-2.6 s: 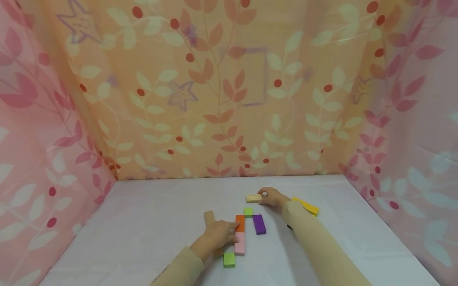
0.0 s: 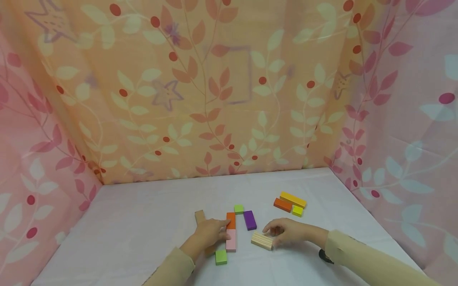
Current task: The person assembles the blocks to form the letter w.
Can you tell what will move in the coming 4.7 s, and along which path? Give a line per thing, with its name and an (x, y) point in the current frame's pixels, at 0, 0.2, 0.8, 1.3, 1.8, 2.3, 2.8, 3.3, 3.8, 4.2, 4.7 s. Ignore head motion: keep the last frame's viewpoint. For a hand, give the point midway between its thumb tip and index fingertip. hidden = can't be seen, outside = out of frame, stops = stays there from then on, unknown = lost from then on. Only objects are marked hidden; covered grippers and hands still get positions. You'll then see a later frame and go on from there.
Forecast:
right hand: (266, 241) (264, 239) (260, 241) (259, 243) (256, 242) (255, 240) (254, 240) (254, 238) (279, 215) (298, 211) (299, 214)

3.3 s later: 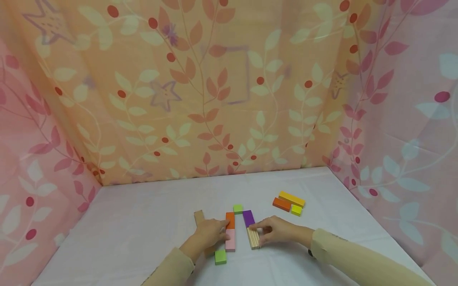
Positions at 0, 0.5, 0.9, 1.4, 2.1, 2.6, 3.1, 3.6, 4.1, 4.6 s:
small yellow square block: (296, 210) (296, 210) (296, 210) (295, 210) (289, 215) (278, 228) (275, 239) (272, 243) (272, 244) (272, 246)
left hand: (228, 233) (241, 229) (251, 230) stops
right hand: (253, 237) (278, 214) (296, 211) (297, 213) (290, 219) (280, 232) (276, 242) (274, 245) unknown

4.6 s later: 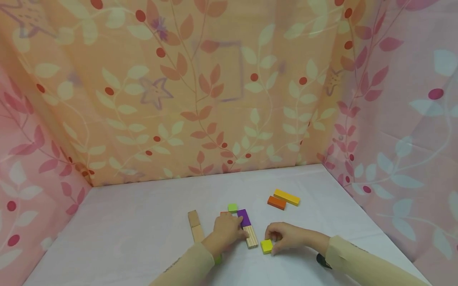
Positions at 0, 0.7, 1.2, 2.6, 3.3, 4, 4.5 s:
long yellow block: (287, 197) (287, 197) (287, 197) (287, 198) (291, 193) (282, 207) (278, 220)
right hand: (268, 248) (266, 253) (269, 240) (297, 204) (302, 195) (290, 201) (281, 209)

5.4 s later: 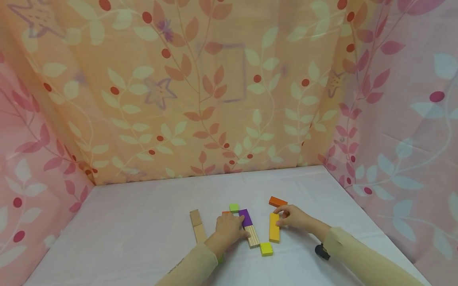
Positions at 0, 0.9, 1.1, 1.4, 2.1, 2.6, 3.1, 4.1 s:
right hand: (273, 221) (273, 220) (277, 212) (284, 205) (284, 208) (287, 198) (285, 195) (274, 204)

